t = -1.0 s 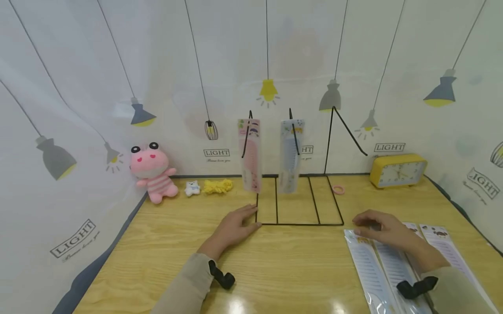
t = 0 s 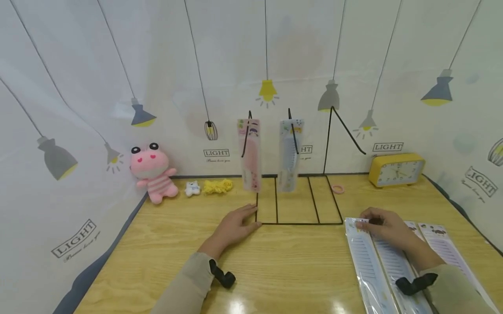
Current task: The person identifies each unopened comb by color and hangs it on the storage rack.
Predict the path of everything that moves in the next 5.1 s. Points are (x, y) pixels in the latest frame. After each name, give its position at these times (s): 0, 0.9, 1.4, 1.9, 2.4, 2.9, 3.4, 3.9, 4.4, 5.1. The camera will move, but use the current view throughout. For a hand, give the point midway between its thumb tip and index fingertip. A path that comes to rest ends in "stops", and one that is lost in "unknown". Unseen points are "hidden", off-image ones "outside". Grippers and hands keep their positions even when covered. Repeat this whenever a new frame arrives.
blue comb in clear packaging: (369, 268) (367, 263) (365, 260) (358, 251) (328, 223) (306, 196) (298, 191) (295, 183) (291, 172) (291, 161)
right hand: (354, 219) (357, 210) (356, 208) (348, 195) (331, 176) (314, 162) (305, 155) (301, 147) (299, 137) (298, 129)

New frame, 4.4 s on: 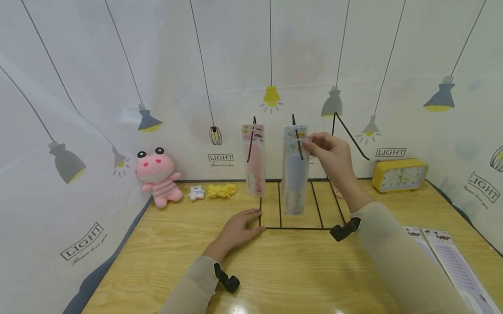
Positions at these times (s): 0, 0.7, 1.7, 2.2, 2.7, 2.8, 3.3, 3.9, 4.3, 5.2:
blue comb in clear packaging: (296, 176) (294, 166) stops
right hand: (303, 142) (301, 134) (311, 145) (317, 158) (329, 165) (333, 168) (359, 192) (380, 225) (377, 234) (383, 228)

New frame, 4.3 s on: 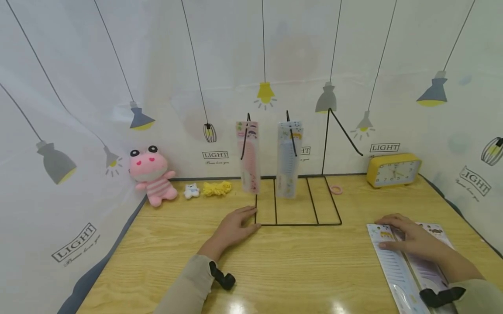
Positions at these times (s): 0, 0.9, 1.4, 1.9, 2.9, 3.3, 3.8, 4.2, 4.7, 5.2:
blue comb in clear packaging: (395, 269) (395, 269) (395, 265) (394, 259) (358, 246) (336, 234) (320, 218) (304, 199) (295, 190) (290, 183)
right hand: (371, 229) (377, 223) (381, 215) (387, 209) (346, 192) (326, 183) (312, 175) (305, 163) (298, 156) (296, 148)

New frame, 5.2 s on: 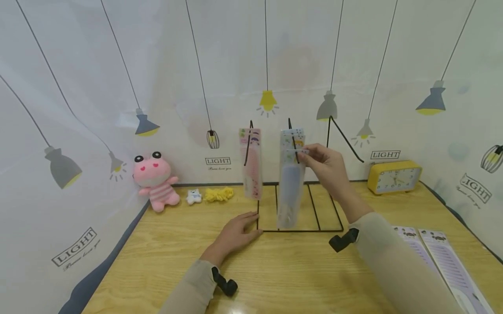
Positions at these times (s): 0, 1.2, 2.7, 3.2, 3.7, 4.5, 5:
blue comb in clear packaging: (292, 188) (292, 171) stops
purple comb in clear packaging: (421, 255) (421, 255) (421, 255) (421, 255) (421, 255) (423, 270) (419, 267)
right hand: (298, 154) (300, 145) (384, 212) (395, 228) (395, 228) (403, 224) (400, 214)

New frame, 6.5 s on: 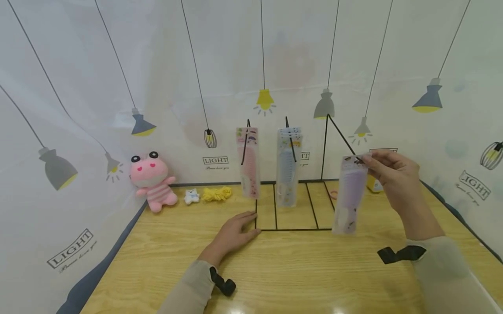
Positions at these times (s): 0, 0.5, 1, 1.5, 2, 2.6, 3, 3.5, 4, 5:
purple comb in clear packaging: (351, 194) (345, 189) (337, 175) (331, 164) stops
right hand: (361, 160) (356, 155) (347, 142) (341, 134) (341, 134) (350, 136) (352, 144) (368, 163) (391, 183) (424, 215)

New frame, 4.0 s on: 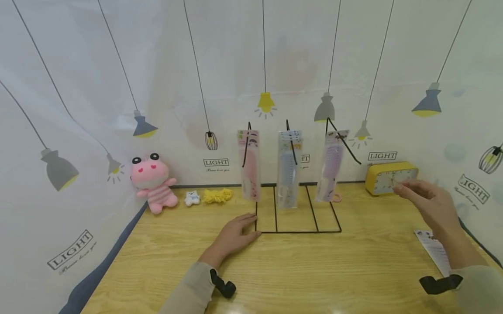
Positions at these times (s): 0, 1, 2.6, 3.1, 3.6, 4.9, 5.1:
purple comb in clear packaging: (439, 256) (439, 256) (454, 265) (446, 256) (416, 235) (356, 203) (352, 199)
right hand: (390, 186) (422, 217) (436, 232) (423, 218) (404, 195) (358, 176) (354, 173)

